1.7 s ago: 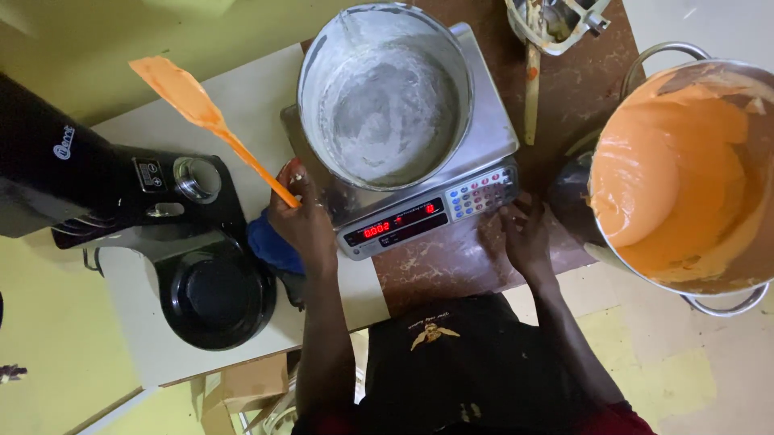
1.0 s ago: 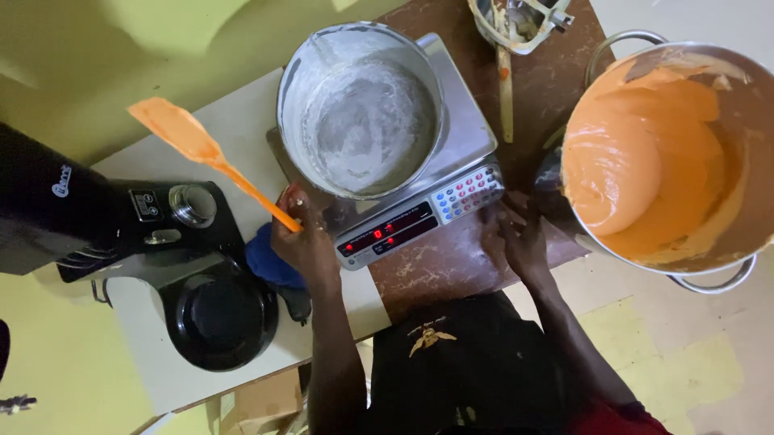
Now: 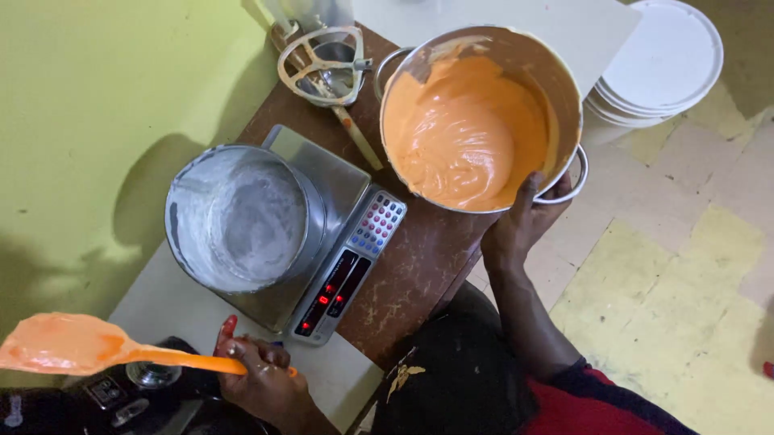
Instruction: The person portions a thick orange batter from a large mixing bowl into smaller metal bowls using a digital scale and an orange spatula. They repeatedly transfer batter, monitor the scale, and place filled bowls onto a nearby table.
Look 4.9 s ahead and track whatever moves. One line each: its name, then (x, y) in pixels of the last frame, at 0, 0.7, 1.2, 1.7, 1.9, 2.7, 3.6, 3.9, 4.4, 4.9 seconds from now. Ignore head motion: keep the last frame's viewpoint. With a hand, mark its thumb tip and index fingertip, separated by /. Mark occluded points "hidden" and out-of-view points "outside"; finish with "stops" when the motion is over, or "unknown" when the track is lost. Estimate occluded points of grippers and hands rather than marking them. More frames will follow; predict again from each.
orange spatula: (135, 352) (171, 352) (178, 366) (201, 392) (217, 390) (234, 316) (118, 220) (101, 233) (85, 233) (81, 239)
large steel mixing bowl with handles: (481, 120) (449, 136) (406, 108) (246, 120) (204, 128) (161, 125) (109, 150) (104, 142) (121, 136) (162, 128)
left hand: (231, 342)/(233, 320) (263, 360)/(261, 338) (259, 370)/(261, 349) (280, 400)/(287, 386) (290, 403)/(297, 388) (274, 377)/(283, 367) (134, 300)/(133, 286) (113, 321)/(115, 307) (103, 334)/(101, 317) (99, 337)/(99, 319)
right hand: (538, 174)/(560, 161) (516, 120)/(544, 123) (468, 103)/(520, 93) (270, 82)/(243, 34) (228, 81)/(265, 76) (186, 79)/(211, 82) (106, 120)/(155, 106) (91, 104)/(198, 119) (99, 98)/(98, 54) (147, 68)/(208, 73)

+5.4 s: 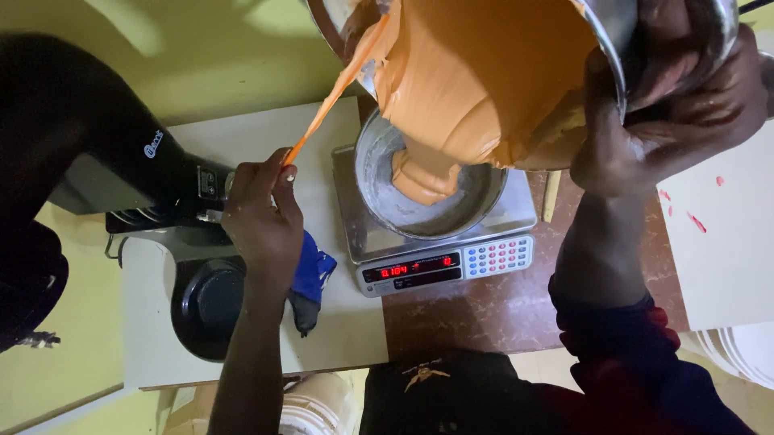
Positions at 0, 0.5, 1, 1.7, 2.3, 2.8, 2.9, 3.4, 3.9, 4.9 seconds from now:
orange spatula: (342, 83) (342, 84) (336, 89) (326, 101) (327, 101) (340, 109) (344, 121) (400, 164) (392, 209) (360, 193)
large steel mixing bowl with handles: (472, 58) (475, 56) (471, 50) (452, 23) (481, 65) (469, 63) (472, 62) (475, 57) (479, 61) (501, 69)
left hand: (283, 169)/(290, 152) (282, 169)/(290, 154) (281, 169)/(288, 154) (277, 172)/(284, 158) (277, 175)/(283, 159) (289, 181)/(297, 165) (295, 187)/(305, 172) (346, 206)/(356, 200) (312, 221)/(330, 211) (283, 222)/(295, 216)
right hand: (606, 41)/(650, 113) (615, 32)/(660, 94) (612, 14)/(662, 77) (588, 60)/(619, 76) (612, 37)/(697, 63) (605, 16)/(640, 98) (607, 12)/(641, 102) outside/(639, 67) (612, 29)/(662, 54) (636, 50)/(707, 77)

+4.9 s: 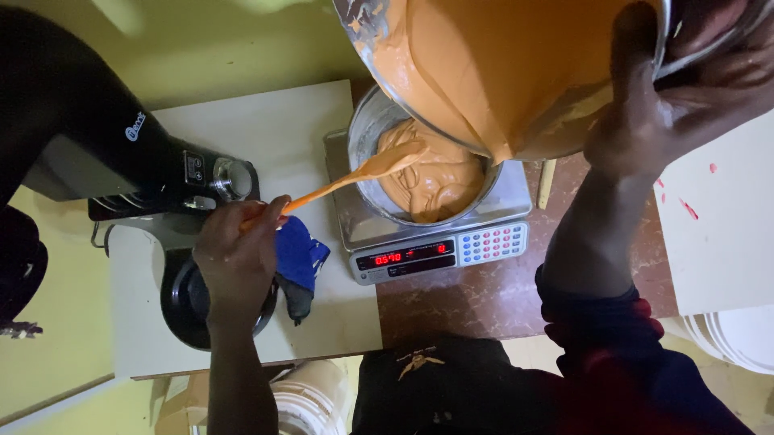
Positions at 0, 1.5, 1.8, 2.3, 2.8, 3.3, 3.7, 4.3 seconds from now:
orange spatula: (353, 178) (472, 250) (539, 306) (435, 234) (351, 179) (345, 194) (371, 185) (383, 169)
large steel mixing bowl with handles: (498, 48) outside outside (706, 262) (732, 253) (704, 243) stops
left hand: (274, 207)/(286, 201) (396, 271)/(405, 265) (467, 301)/(475, 297) (375, 256)/(382, 246) (307, 237)/(310, 224) (301, 251)/(303, 243) (323, 235)/(324, 222) (346, 210)/(349, 205)
right hand: (638, 25)/(711, 52) outside outside (766, 330)/outside (753, 335)/outside (586, 315)/(584, 313) (534, 214)/(547, 199) (475, 210)/(485, 210)

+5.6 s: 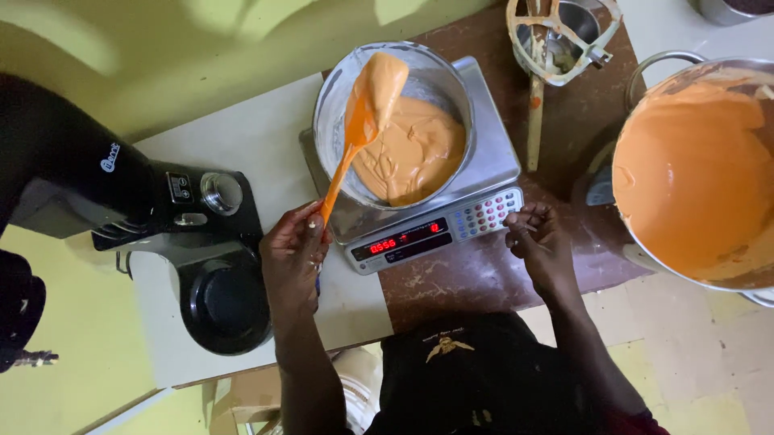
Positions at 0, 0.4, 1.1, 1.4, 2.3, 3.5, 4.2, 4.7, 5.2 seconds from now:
orange spatula: (350, 152) (347, 153) (344, 151) (411, 149) (596, 176) (333, 192) (356, 183) (380, 171) (363, 167)
left hand: (319, 217)/(322, 200) (318, 221)/(319, 204) (312, 223)/(316, 206) (353, 220)/(358, 197) (511, 183)/(548, 166) (292, 254)/(289, 243) (310, 219)/(313, 209) (336, 215)/(338, 208) (328, 225)/(328, 212)
right hand: (513, 218)/(526, 210) (515, 215)/(529, 209) (513, 218)/(527, 213) (511, 232)/(521, 218) (529, 231)/(534, 222) (491, 183)/(494, 179) (462, 167)/(470, 174) (469, 176)/(471, 178) (505, 190)/(502, 197)

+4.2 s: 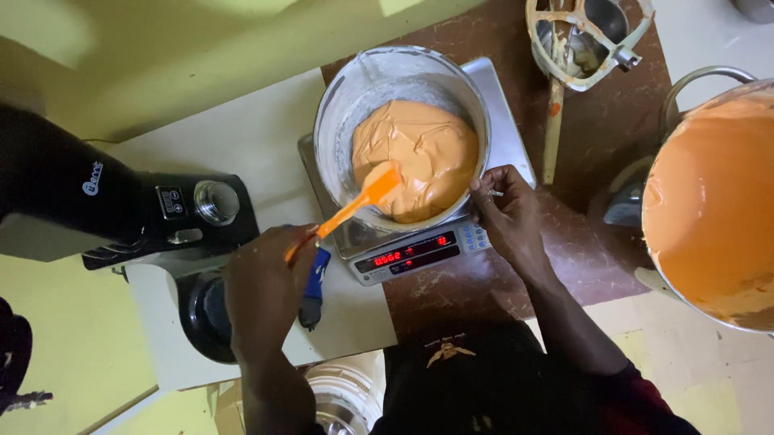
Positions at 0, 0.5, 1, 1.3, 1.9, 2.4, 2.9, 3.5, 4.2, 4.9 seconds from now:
orange spatula: (360, 201) (386, 183) (368, 181) (364, 184) (358, 182) (357, 181) (355, 181) (351, 181) (399, 156) (642, 203)
left hand: (313, 240)/(315, 229) (339, 231)/(340, 223) (331, 244)/(330, 228) (328, 245)/(327, 230) (321, 249)/(321, 232) (320, 250)/(318, 232) (318, 248)/(317, 230) (317, 248)/(315, 231) (346, 232)/(345, 209) (541, 217)/(589, 208)
right hand: (474, 181)/(483, 188) (481, 190)/(483, 192) (520, 205)/(515, 210) (518, 211)/(514, 217) (522, 213)/(516, 218) (523, 212)/(517, 217) (523, 212)/(518, 217) (526, 213)/(521, 218) (515, 229)/(511, 230) (540, 247)/(530, 249)

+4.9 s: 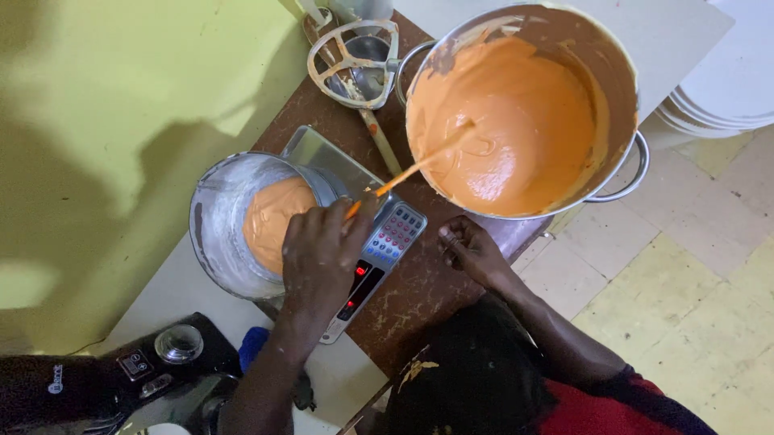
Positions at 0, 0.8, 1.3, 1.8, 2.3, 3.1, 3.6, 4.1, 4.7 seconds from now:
orange spatula: (414, 168) (267, 242) (264, 425) (254, 388) (269, 326) outside outside outside outside
round floured metal cake pan: (264, 226) (264, 226) (264, 226) (290, 236) (433, 327) outside outside outside outside
left hand: (356, 220)/(376, 195) (214, 369)/(214, 335) outside outside/(279, 422) (282, 381)/(286, 361) outside outside outside outside
right hand: (440, 229)/(440, 233) (432, 239)/(438, 244) (311, 254)/(310, 271) (350, 271)/(346, 265) (490, 364)/(476, 366) outside/(770, 342) outside outside outside

